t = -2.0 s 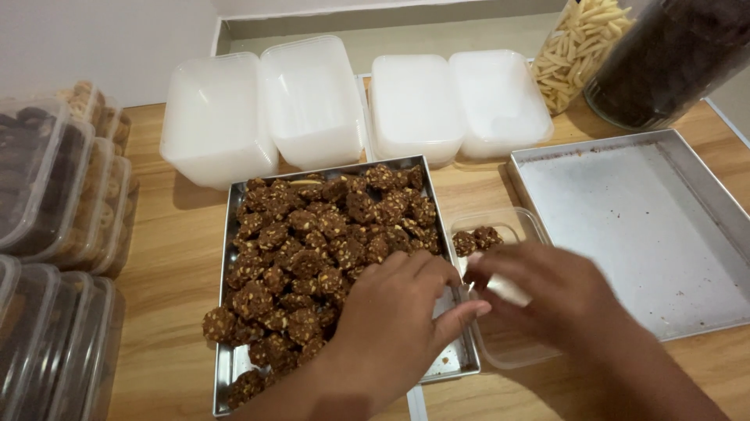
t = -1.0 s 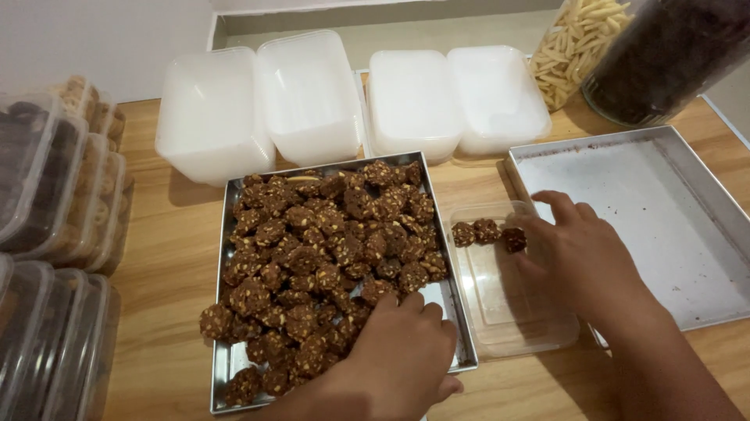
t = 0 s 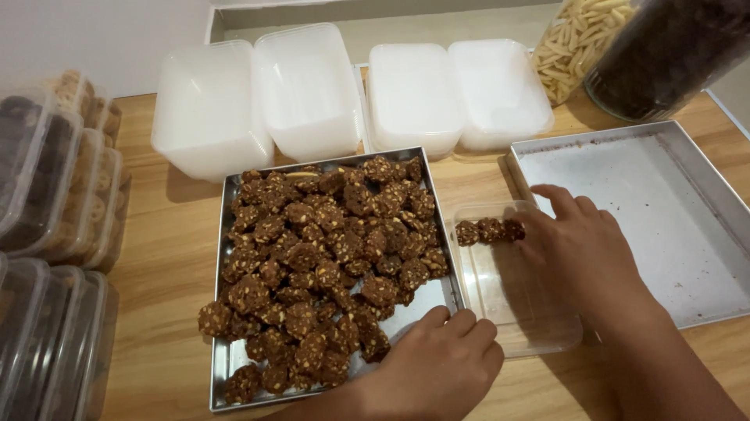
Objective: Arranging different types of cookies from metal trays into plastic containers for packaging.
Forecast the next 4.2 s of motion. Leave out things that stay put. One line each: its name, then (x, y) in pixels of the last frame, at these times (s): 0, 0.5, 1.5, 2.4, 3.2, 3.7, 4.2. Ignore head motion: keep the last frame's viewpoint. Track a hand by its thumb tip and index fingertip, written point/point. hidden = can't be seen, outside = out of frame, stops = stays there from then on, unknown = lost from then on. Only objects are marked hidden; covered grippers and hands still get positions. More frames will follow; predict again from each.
chocolate nut cookie: hidden hidden hidden hidden hidden (518, 233) (476, 271)
left hand: (482, 359)/(478, 357) (485, 359)/(480, 357) (385, 276)/(367, 241) (417, 286)/(412, 237) (461, 259)/(452, 269) (498, 302)/(428, 284) (420, 233)/(427, 227)
right hand: (529, 245)/(514, 214) (526, 248)/(513, 222) (524, 231)/(526, 216) (494, 245)/(491, 237) (455, 303)/(472, 271) (499, 252)/(513, 223) (467, 284)/(459, 268)

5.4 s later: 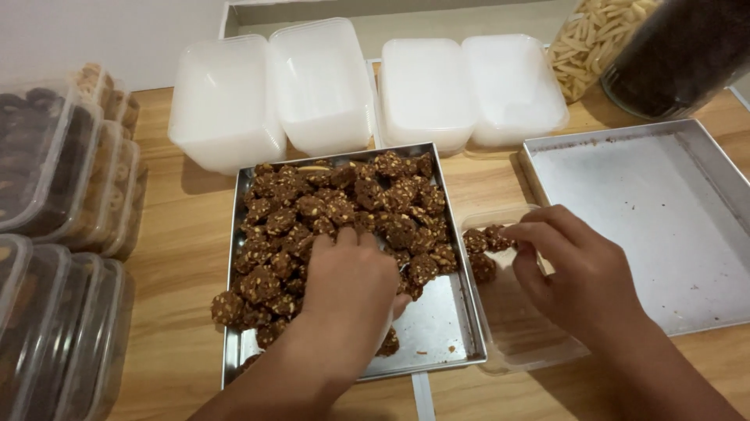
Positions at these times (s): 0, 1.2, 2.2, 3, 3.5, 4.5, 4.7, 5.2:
chocolate nut cookie: hidden (515, 252) (509, 266) stops
chocolate nut cookie: hidden hidden hidden hidden hidden hidden (540, 242) (537, 263)
left hand: (411, 304)/(369, 286) (470, 307)/(466, 227) (400, 268)/(379, 232) (382, 256)/(403, 236) (382, 247)/(402, 234) (482, 272)/(497, 266) (477, 298)/(474, 291) (481, 339)/(484, 340)
right hand: (526, 243)/(509, 235) (520, 274)/(512, 240) (517, 290)/(518, 263) (516, 287)/(512, 265) (565, 232)/(551, 221) (500, 290)/(490, 250) (544, 265)/(542, 232) (544, 285)/(547, 260)

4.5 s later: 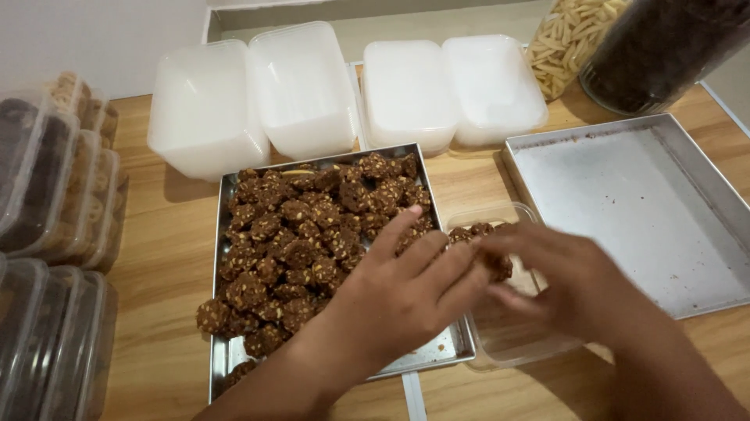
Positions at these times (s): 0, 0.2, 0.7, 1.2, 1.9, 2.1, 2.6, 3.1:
chocolate nut cookie: hidden (527, 239) (525, 260) (524, 262) stops
left hand: (468, 271)/(483, 264) (465, 297)/(462, 290) (471, 338)/(474, 339) (473, 336)/(468, 341) stops
right hand: (488, 288)/(477, 248) (531, 261)/(528, 229) (533, 281)/(534, 257) (531, 277)/(526, 258) (504, 278)/(496, 249) (499, 280)/(492, 261) (496, 286)/(489, 262) (527, 290)/(524, 258)

